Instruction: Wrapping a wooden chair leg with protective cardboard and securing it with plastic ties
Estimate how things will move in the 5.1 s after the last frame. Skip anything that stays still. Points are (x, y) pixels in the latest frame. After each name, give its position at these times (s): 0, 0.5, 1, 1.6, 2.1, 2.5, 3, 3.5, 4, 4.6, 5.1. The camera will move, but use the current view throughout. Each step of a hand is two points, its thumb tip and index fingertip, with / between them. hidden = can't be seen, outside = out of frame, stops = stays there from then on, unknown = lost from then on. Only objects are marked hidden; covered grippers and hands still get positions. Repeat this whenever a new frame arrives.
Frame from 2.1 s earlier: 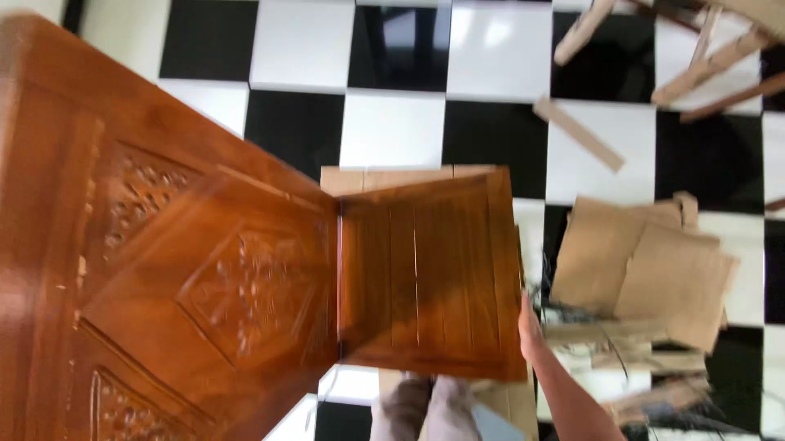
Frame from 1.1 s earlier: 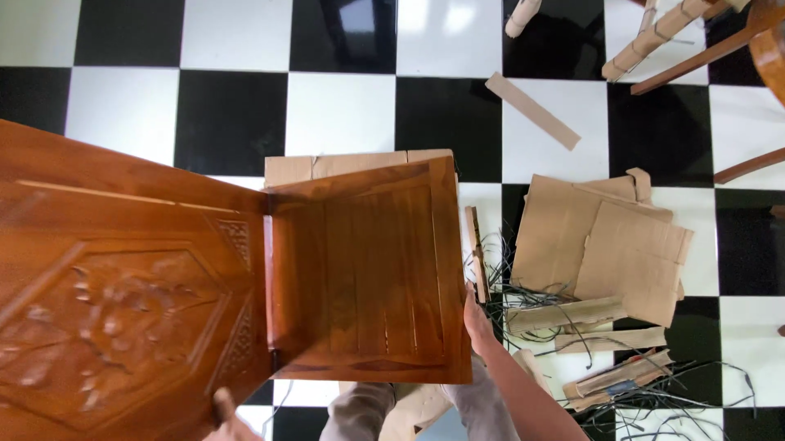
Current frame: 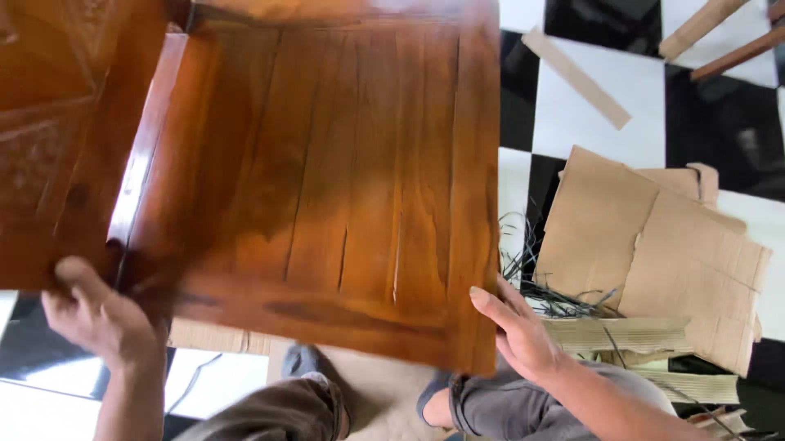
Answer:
carved wooden chair: (307, 165) (288, 145) (283, 97) (294, 102) (298, 119) stops
plain corrugated cardboard strip: (611, 333) (611, 333) (611, 333) (611, 333) (611, 333) (611, 333) (611, 333) (654, 345) (580, 353) (558, 383) (460, 300)
left hand: (63, 262)/(76, 253) (88, 292)/(92, 292) (98, 245)/(102, 249) (397, 415)/(397, 392) (478, 356)/(475, 331) (554, 366)/(563, 339) (532, 361)/(544, 334) (517, 350)/(524, 326) (535, 346)/(537, 321) (521, 397)/(541, 383) (452, 331)/(444, 311)
right hand: (490, 293)/(480, 267) (473, 323)/(454, 293) (478, 263)/(456, 233) (474, 261)/(466, 222) (526, 293)/(496, 292) (535, 339)/(538, 331) (562, 315)/(571, 310) (633, 347)/(643, 356) (574, 386)/(573, 364) (488, 356)/(487, 345) (451, 331)/(469, 291)

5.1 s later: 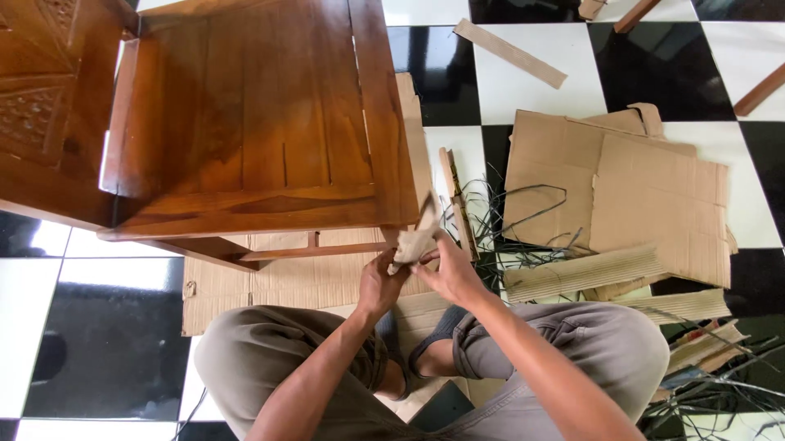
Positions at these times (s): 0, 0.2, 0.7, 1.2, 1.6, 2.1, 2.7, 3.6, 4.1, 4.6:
plain corrugated cardboard strip: (416, 241) (408, 242) (400, 239) (400, 238) (404, 238) (401, 238) stops
folded cardboard strip with dark print: (457, 203) (457, 203) (457, 203) (457, 203) (457, 203) (459, 195) (528, 201) stops
left hand: (413, 269)/(405, 255) (403, 262)/(399, 246) (403, 253)/(378, 216) (420, 235)/(401, 234) (415, 230)/(403, 244) (417, 233)/(404, 233) (418, 236)/(398, 217) (418, 239)/(399, 220) (419, 237)/(399, 232) (419, 238)/(393, 217)
right hand: (411, 268)/(421, 231) (404, 254)/(413, 218) (397, 242)/(412, 213) (437, 257)/(438, 244) (462, 265)/(465, 257) (471, 253)/(468, 249) (511, 258)/(519, 258) (481, 259)/(480, 253) (501, 256)/(509, 254) (491, 264)/(494, 258)

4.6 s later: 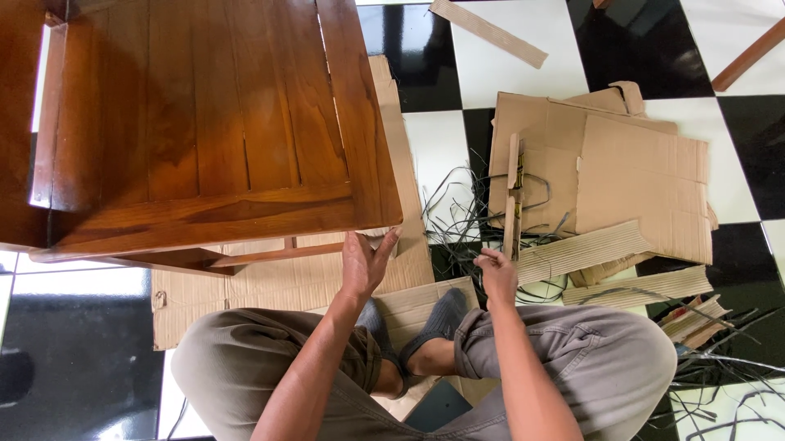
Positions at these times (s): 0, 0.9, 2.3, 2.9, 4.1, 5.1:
black plastic tie: hidden hidden hidden (513, 241) (523, 233) (394, 226)
left hand: (403, 239)/(373, 217) (404, 239)/(371, 212) (391, 240)/(373, 216) (392, 241)/(373, 216) (399, 233)/(377, 225) (401, 235)/(377, 201)
right hand: (479, 259)/(481, 251) (528, 208)/(519, 193) (470, 266)/(469, 257) (506, 239)/(513, 240) (527, 226)/(518, 217) (397, 219)/(384, 185)

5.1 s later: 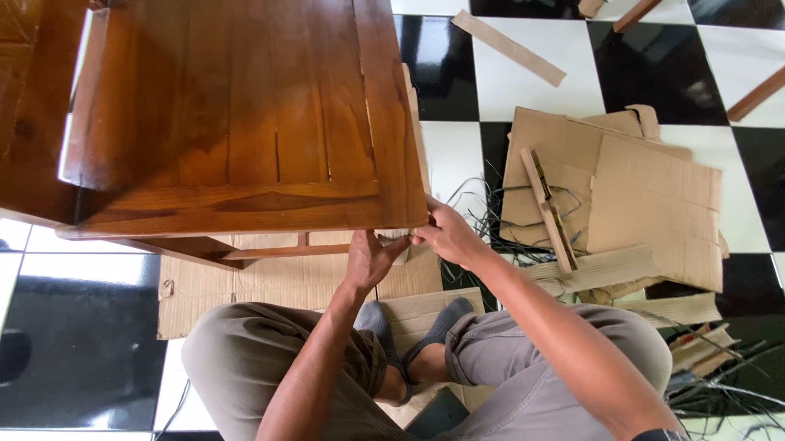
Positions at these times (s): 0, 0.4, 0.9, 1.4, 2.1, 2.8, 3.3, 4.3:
black plastic tie: (413, 234) (408, 236) (394, 238) (391, 238) (403, 242) (406, 250) (406, 253) (392, 247)
left hand: (420, 243)/(398, 208) (410, 244)/(397, 206) (371, 246)/(372, 230) (364, 240)/(351, 239) (392, 241)/(401, 249) (410, 245)/(409, 252) (403, 248)/(401, 253) (414, 259)/(410, 263)
right hand: (417, 227)/(406, 193) (415, 227)/(408, 190) (414, 228)/(408, 192) (416, 232)/(409, 190) (417, 238)/(419, 222) (417, 255)/(413, 253) (416, 264)/(413, 263) (400, 252)/(398, 246)

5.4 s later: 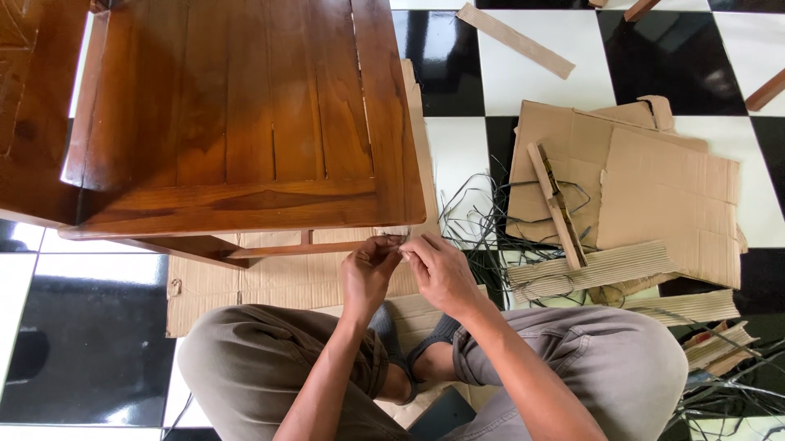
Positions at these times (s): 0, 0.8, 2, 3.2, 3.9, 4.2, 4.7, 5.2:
left hand: (405, 252)/(402, 249) (410, 259)/(407, 259) (374, 239)/(394, 241) (384, 243)/(391, 249) (404, 255)/(401, 239) (405, 254)/(402, 243) (392, 243)/(392, 245) (383, 239)/(386, 244)
right hand: (409, 252)/(404, 257) (418, 254)/(409, 255) (406, 245)/(415, 248) (406, 243)/(411, 237) (409, 248)/(400, 247) (411, 247)/(404, 247) (418, 237)/(417, 236) (422, 226)/(426, 227)

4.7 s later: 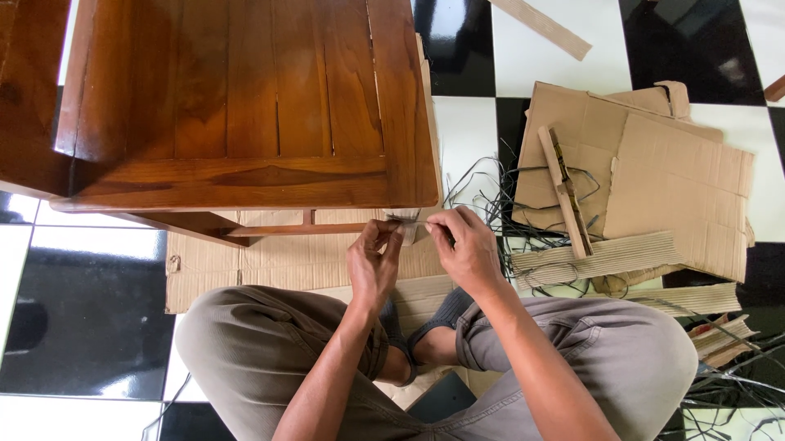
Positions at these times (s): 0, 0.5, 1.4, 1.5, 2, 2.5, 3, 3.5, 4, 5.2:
black plastic tie: (408, 222) (408, 217) (421, 217) (422, 217) (417, 222) (409, 218) (416, 217) (422, 226) (423, 233) (421, 234)
left hand: (402, 229)/(401, 231) (392, 224)/(395, 229) (414, 229)/(416, 236) (412, 228)/(414, 235) (407, 229)/(410, 237) (412, 232)/(415, 240) (409, 228)/(411, 237) (422, 241)/(420, 248) (428, 240)/(427, 245) (423, 254)/(424, 250)
right hand: (429, 224)/(428, 223) (433, 212)/(437, 214) (429, 215)/(428, 215) (429, 217)/(428, 218) (439, 227)/(427, 227) (430, 193)/(429, 212) (439, 218)/(431, 219) (430, 235)/(427, 233) (419, 253)/(420, 252) (427, 229)/(416, 224)

